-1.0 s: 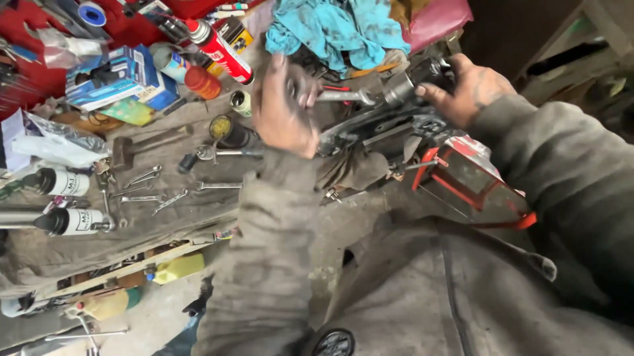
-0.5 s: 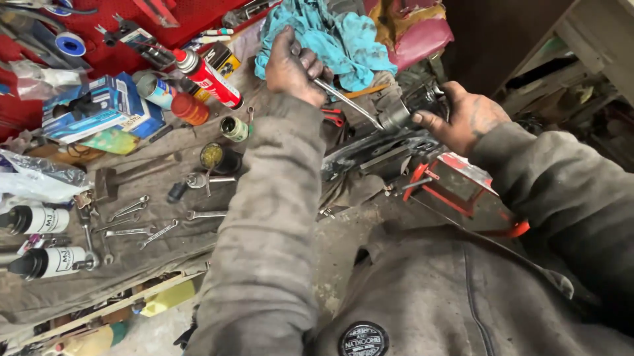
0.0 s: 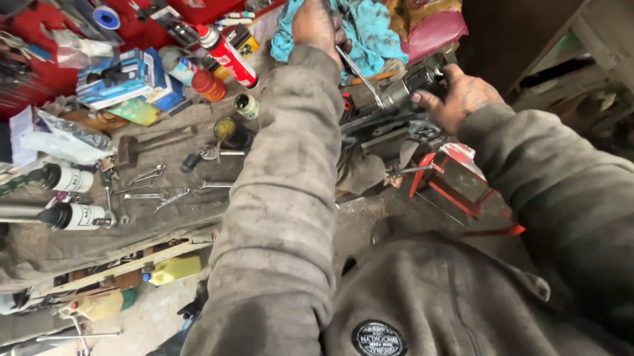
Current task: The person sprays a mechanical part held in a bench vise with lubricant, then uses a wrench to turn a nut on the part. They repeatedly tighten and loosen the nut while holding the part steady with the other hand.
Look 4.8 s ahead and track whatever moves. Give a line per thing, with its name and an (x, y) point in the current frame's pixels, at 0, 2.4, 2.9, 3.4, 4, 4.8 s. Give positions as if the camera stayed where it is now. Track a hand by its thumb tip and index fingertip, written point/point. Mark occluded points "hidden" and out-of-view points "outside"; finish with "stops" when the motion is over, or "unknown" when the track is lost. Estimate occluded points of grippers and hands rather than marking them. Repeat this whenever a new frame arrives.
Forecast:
long silver wrench: (354, 68) outside (262, 155) (339, 86) (346, 78) (355, 127)
left hand: outside/(325, 16) outside (216, 117)/(238, 130) (295, 15)/(306, 39) (300, 2)/(311, 28) (332, 130)/(349, 138)

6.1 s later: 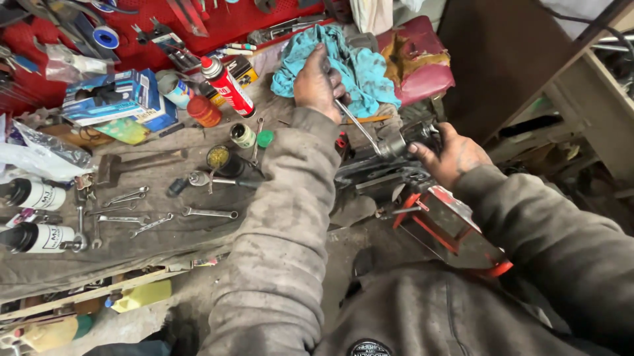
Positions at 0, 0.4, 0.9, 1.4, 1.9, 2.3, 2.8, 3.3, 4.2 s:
long silver wrench: (352, 118) (370, 167) (339, 147) (344, 117) (353, 123) (369, 173) (342, 136) (351, 118) (384, 171)
left hand: (321, 43)/(328, 66) (344, 151)/(354, 165) (293, 100)/(300, 115) (308, 46)/(312, 69) (313, 55)/(320, 76) (344, 174)/(354, 185) (296, 80)/(304, 101) (317, 50)/(321, 71) (359, 175)/(369, 191)

